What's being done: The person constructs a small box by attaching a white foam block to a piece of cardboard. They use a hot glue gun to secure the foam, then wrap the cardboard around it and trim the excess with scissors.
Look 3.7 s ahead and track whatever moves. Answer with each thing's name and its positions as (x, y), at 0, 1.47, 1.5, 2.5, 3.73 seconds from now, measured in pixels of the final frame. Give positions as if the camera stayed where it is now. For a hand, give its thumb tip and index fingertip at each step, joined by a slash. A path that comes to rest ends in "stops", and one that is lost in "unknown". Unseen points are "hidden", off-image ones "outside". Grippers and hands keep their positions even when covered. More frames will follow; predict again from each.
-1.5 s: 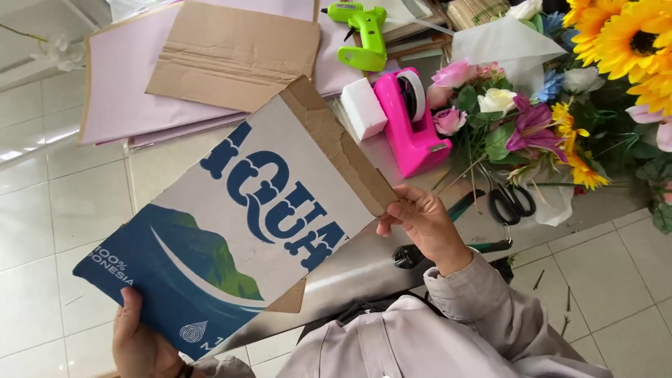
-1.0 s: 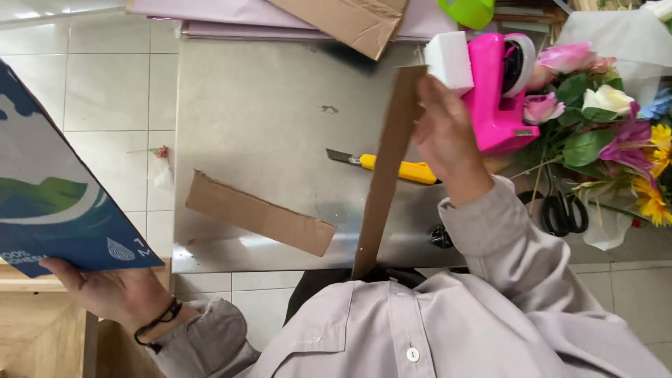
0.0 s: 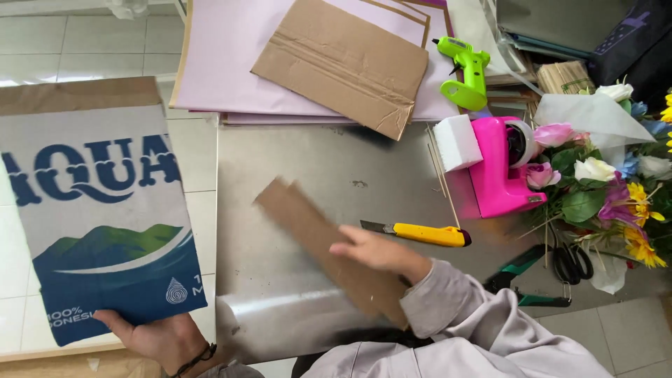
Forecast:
AQUA printed cardboard sheet: (103, 208) hidden hidden (334, 252) (334, 252)
long cardboard strip: (336, 252) (382, 63) stops
white foam block: (458, 143) (457, 140) (455, 138) (386, 224) (359, 248)
thin wooden skewers: (440, 173) (440, 173) (440, 173) (440, 173) (426, 144)
right hand: (331, 245)/(329, 238) (460, 169)/(471, 154) (456, 166)/(473, 149) (456, 85)/(482, 69) (447, 161)/(455, 157)

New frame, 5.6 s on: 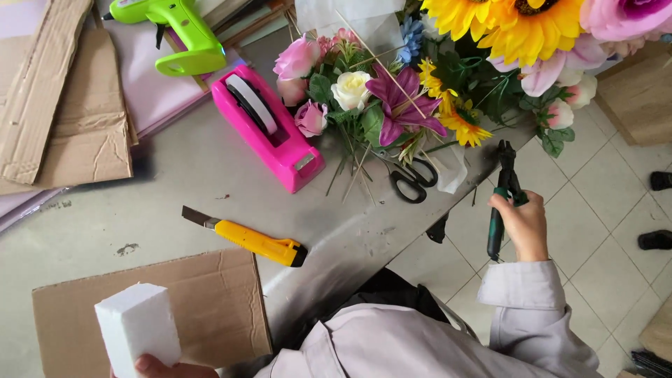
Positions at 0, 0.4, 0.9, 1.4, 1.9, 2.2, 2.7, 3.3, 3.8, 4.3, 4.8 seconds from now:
white foam block: hidden (155, 331) (182, 342) outside outside outside (120, 377) outside outside (141, 370) (143, 366)
green hot glue gun: (178, 29) (178, 29) (178, 29) (200, 17) (41, 99) (257, 233) (306, 346) outside (330, 298) (303, 370) (317, 313)
green-handled pliers: (504, 196) (491, 161) (500, 158) stops
right hand: (490, 200)/(516, 196) (502, 140)/(527, 131) (254, 97)/(265, 94) (200, 33)/(215, 21) (22, 102)/outside (291, 278)/(241, 220) (300, 377)/(281, 361) outside/(287, 361) (332, 314)/(308, 328) outside/(313, 368) (305, 338)/(311, 307)

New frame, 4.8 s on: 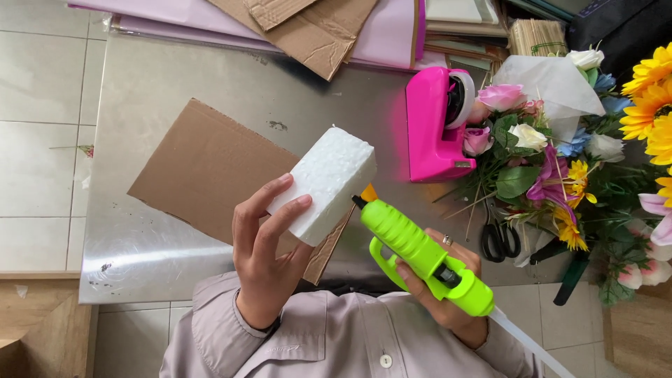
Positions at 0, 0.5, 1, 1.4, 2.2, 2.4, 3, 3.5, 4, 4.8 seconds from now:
white foam block: (326, 185) (321, 184) (317, 186) (322, 190) (318, 183) (322, 181) (320, 183) (320, 187) (318, 186) (170, 162)
green hot glue gun: (422, 255) (407, 283) (416, 260) (438, 237) (416, 251) (408, 271) (403, 267) (441, 257) (419, 247) (343, 112)
left hand: (309, 218)/(301, 203) (315, 215)/(289, 186) (307, 220)/(291, 201) (316, 220)/(297, 207) (308, 211)/(287, 192) (311, 210)/(299, 193) (315, 212)/(285, 184) (321, 220)/(285, 179) (308, 214)/(286, 194) (195, 187)/(132, 170)
right hand: (399, 266)/(416, 249) (392, 291)/(400, 286) (398, 268)/(419, 278) (419, 259)/(410, 250) (398, 268)/(402, 263) (391, 282)/(410, 280) (392, 279)/(410, 275) (421, 268)/(433, 265) (403, 260)/(418, 258) (374, 123)/(388, 119)

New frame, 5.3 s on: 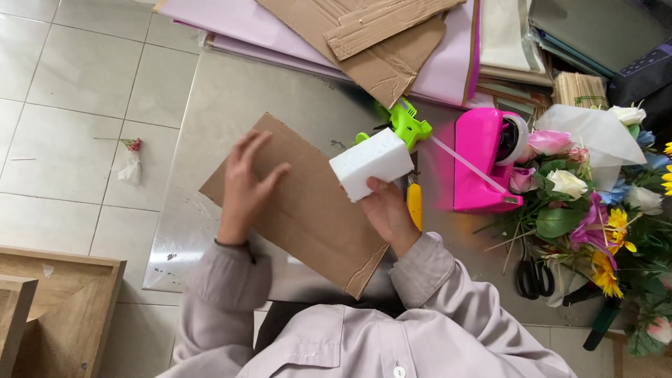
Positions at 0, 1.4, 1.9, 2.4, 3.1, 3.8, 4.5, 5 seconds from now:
AQUA printed cardboard sheet: (296, 208) (312, 259) (327, 241) (340, 248) (336, 219) (356, 278) (258, 180) (285, 186)
white foam block: (372, 164) (365, 311) (367, 320) (369, 335) (321, 299) (332, 300) (163, 224) (200, 227)
black-handled scissors: (532, 273) (532, 273) (532, 273) (532, 273) (532, 273) (532, 273) (532, 273) (540, 304)
left hand: (291, 164)/(270, 130) (292, 311)/(337, 241) (309, 317)/(335, 268) outside/(331, 309) (323, 349)/(278, 263) (327, 360)/(308, 250) (151, 226)/(140, 214) (193, 226)/(177, 225)
right hand: (366, 167)/(365, 146) (394, 317)/(384, 316) (392, 334)/(389, 335) (365, 377)/(373, 376) (347, 313)/(355, 233) (332, 315)/(357, 245) (494, 249)/(493, 250) (519, 244)/(528, 234)

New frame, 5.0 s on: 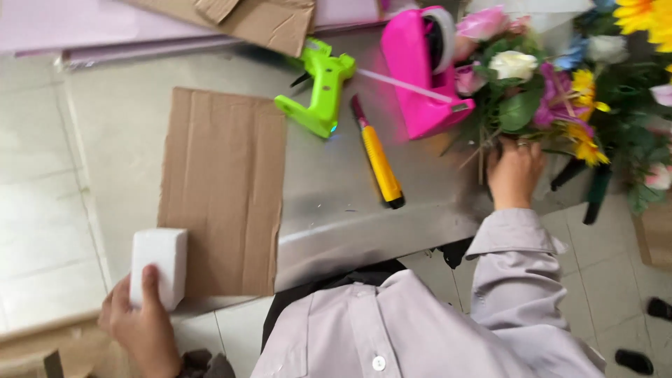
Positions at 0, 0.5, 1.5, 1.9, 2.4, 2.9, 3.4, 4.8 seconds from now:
AQUA printed cardboard sheet: (223, 194) (222, 198) (298, 229) (305, 257) (345, 218) (334, 197) (339, 197) (325, 182)
white foam block: (159, 267) (159, 265) (223, 253) (249, 256) (280, 222) (267, 214) (273, 222) (274, 215)
yellow utility knife: (379, 158) (379, 158) (406, 157) (203, 150) (175, 150) stops
black-handled scissors: (526, 211) (541, 233) (449, 198) (267, 170) (356, 180) (398, 221) (384, 204) (364, 223)
left hand: (147, 271)/(135, 274) (188, 265)/(128, 254) (237, 262)/(211, 233) (263, 269)/(241, 233) (307, 219)/(285, 188) (282, 224)/(250, 191) (287, 232)/(252, 197) (280, 229)/(254, 208)
right hand: (494, 152)/(500, 138) (532, 224)/(535, 228) (420, 198)/(418, 167) (246, 173)/(236, 138) (336, 154)/(328, 146) (383, 206)/(374, 199) (376, 194)/(369, 184) (360, 228)/(317, 203)

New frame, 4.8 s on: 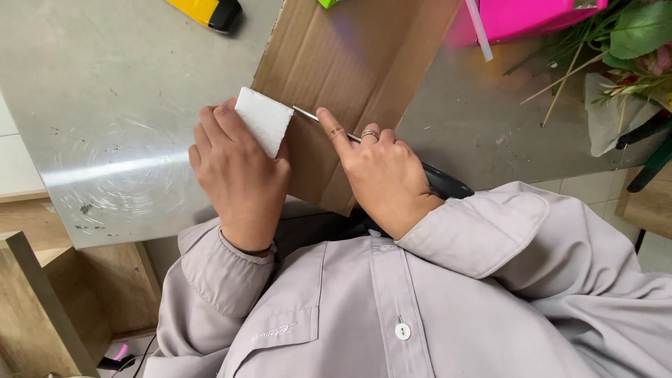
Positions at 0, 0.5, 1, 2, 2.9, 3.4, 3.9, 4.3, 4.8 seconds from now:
AQUA printed cardboard sheet: (341, 84) (342, 94) (345, 85) (419, 56) (496, 76) (388, 135) outside outside (395, 38)
white foam block: (262, 121) (262, 120) (263, 130) (368, 169) (656, 355) (628, 281) (608, 230) (484, 194) (294, 124)
black-handled scissors: (383, 152) (427, 171) (466, 142) (574, 170) stops
left hand: (269, 140)/(235, 107) (267, 144)/(234, 109) (292, 145)/(239, 115) (307, 159)/(310, 78) outside/(422, 187) unknown
right hand: (374, 153)/(324, 112) (424, 174)/(370, 134) (467, 154)/(450, 125) (379, 285)/(381, 121) outside unknown

